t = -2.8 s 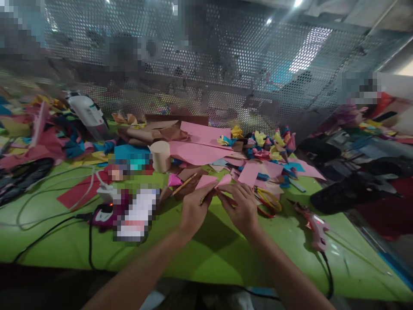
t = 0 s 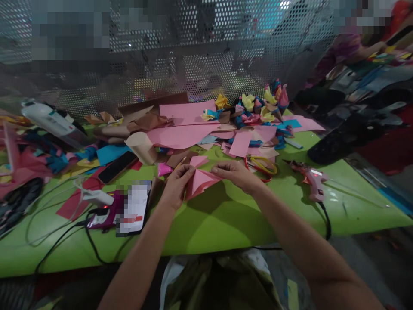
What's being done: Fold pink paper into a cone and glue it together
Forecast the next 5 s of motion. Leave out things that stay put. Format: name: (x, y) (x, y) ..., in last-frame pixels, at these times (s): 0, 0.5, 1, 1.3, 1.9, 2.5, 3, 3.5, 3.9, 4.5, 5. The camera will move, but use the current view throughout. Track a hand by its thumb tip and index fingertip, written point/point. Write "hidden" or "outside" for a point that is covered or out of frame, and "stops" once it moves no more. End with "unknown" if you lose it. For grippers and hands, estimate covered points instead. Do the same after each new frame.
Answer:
pink folded paper: (202, 183) (199, 181) (201, 181) (205, 185) (192, 173) (197, 175) (196, 178) stops
left hand: (198, 169)/(193, 172) (197, 169)/(192, 172) (194, 168)/(192, 172) (197, 170)/(196, 173) (182, 164)/(181, 168) (188, 165)/(185, 169) (186, 165)/(185, 168) (189, 166)/(187, 169) (190, 167)/(189, 170) (194, 169)/(192, 171) (193, 170)/(193, 172)
right hand: (209, 171)/(213, 179) (206, 174)/(207, 177) (205, 172)/(212, 181) (203, 173)/(206, 179) (213, 162)/(212, 163) (213, 167)/(213, 165) (210, 165)/(209, 171) (207, 168)/(207, 174) (205, 169)/(207, 175) (205, 169)/(207, 175) (204, 173)/(206, 178)

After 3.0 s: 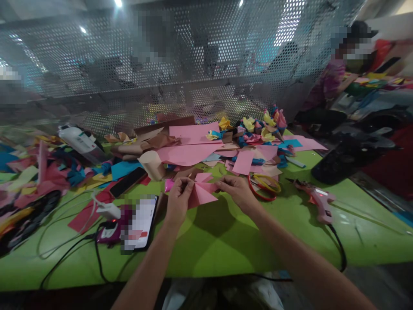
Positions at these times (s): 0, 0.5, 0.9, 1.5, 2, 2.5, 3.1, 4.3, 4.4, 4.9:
pink folded paper: (202, 194) (205, 196) (204, 196) (207, 195) (204, 195) (204, 191) (209, 192) (204, 186) (205, 187) (211, 191)
left hand: (193, 181)/(192, 184) (195, 182)/(194, 184) (197, 183)/(196, 186) (201, 185)/(198, 187) (199, 186)/(199, 188) (206, 193)/(205, 190) (206, 199)/(210, 198) (203, 186)/(203, 194) (203, 186)/(203, 194) (208, 191)/(207, 200)
right hand: (215, 182)/(214, 188) (212, 184)/(212, 190) (210, 185)/(213, 192) (210, 185)/(212, 191) (210, 189)/(211, 195) (210, 189)/(212, 195) (208, 189)/(209, 191) (210, 189)/(215, 193) (210, 189)/(215, 193) (213, 186)/(212, 186)

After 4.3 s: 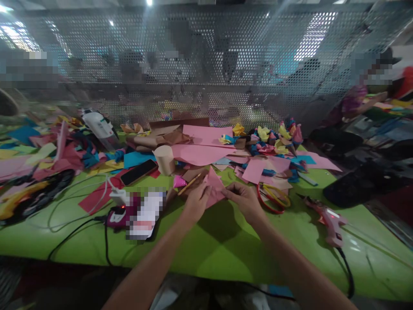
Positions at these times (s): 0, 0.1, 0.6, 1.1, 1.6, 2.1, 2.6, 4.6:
pink folded paper: (214, 187) (214, 187) (220, 193) (225, 203) (226, 203) (215, 187) (220, 184) (215, 191)
left hand: (213, 186)/(211, 194) (213, 187)/(212, 194) (218, 192)/(215, 201) (220, 198)/(218, 207) (223, 198)/(222, 205) (213, 187)/(210, 194) (223, 198)/(216, 197) unknown
right hand: (221, 190)/(224, 195) (220, 191)/(224, 195) (224, 188)/(222, 188) (230, 185)/(231, 186) (235, 178)/(234, 188) (219, 191)/(222, 195) (228, 184)/(230, 186) (223, 191)/(224, 194)

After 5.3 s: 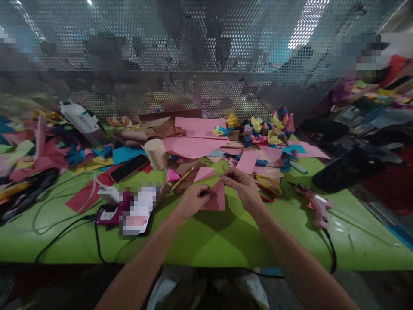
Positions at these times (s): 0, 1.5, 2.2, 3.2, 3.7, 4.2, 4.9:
pink folded paper: (216, 196) (207, 187) (209, 181) (210, 181) stops
left hand: (214, 194)/(211, 200) (206, 180)/(212, 182) (211, 183)/(207, 190) (214, 184)/(210, 189) (212, 184)/(206, 188) (214, 185)/(209, 189) (209, 185)/(207, 194)

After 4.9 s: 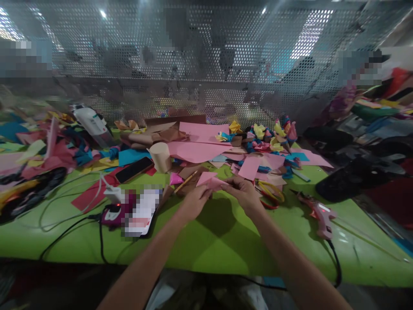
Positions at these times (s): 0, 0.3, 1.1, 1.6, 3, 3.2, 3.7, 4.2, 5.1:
pink folded paper: (215, 184) (214, 184) (213, 182) (221, 187) (222, 181) (222, 180) (223, 180) (213, 188) (217, 186)
left hand: (212, 189)/(210, 198) (206, 182)/(202, 192) (212, 186)/(211, 193) (217, 192)/(216, 199) (211, 185)/(210, 197) (212, 184)/(210, 195) (212, 186)/(208, 197) (208, 187)/(207, 186) (222, 202)/(221, 199)
right hand: (221, 185)/(221, 185) (217, 192)/(223, 194) (213, 192)/(214, 191) (220, 185)/(221, 185) (219, 187)/(220, 189) (219, 187)/(221, 189) (220, 186)/(222, 187) (223, 182)/(230, 190) (223, 183)/(219, 181)

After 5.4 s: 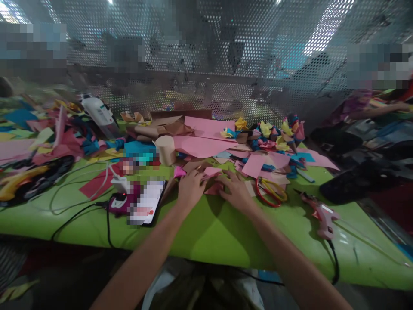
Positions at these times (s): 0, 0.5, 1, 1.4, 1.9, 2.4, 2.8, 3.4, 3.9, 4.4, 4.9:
pink folded paper: (215, 189) (221, 199) (229, 185) (228, 183) (226, 180) (217, 185) (217, 180) (221, 184) (222, 185) (220, 187) (218, 188)
pink folded paper triangle: (211, 171) (213, 175) (216, 178) (216, 180) (213, 182) (210, 180) (211, 179) (214, 178) (216, 178) (213, 180) (211, 180)
left hand: (204, 180)/(206, 176) (205, 182)/(207, 179) (208, 183)/(211, 180) (209, 182)/(210, 175) (207, 182)/(209, 175) (212, 182)/(208, 179) (217, 186)/(214, 180) (214, 177)/(210, 177) (213, 177)/(211, 178) stops
right hand: (221, 189)/(215, 180) (222, 196)/(219, 191) (228, 181)/(229, 181) (228, 178)/(229, 175) (229, 180)/(228, 174) (230, 181)/(228, 182) (221, 186)/(215, 182) (227, 179)/(227, 177) (224, 180)/(226, 176) (223, 180)/(225, 184) (222, 181)/(225, 185)

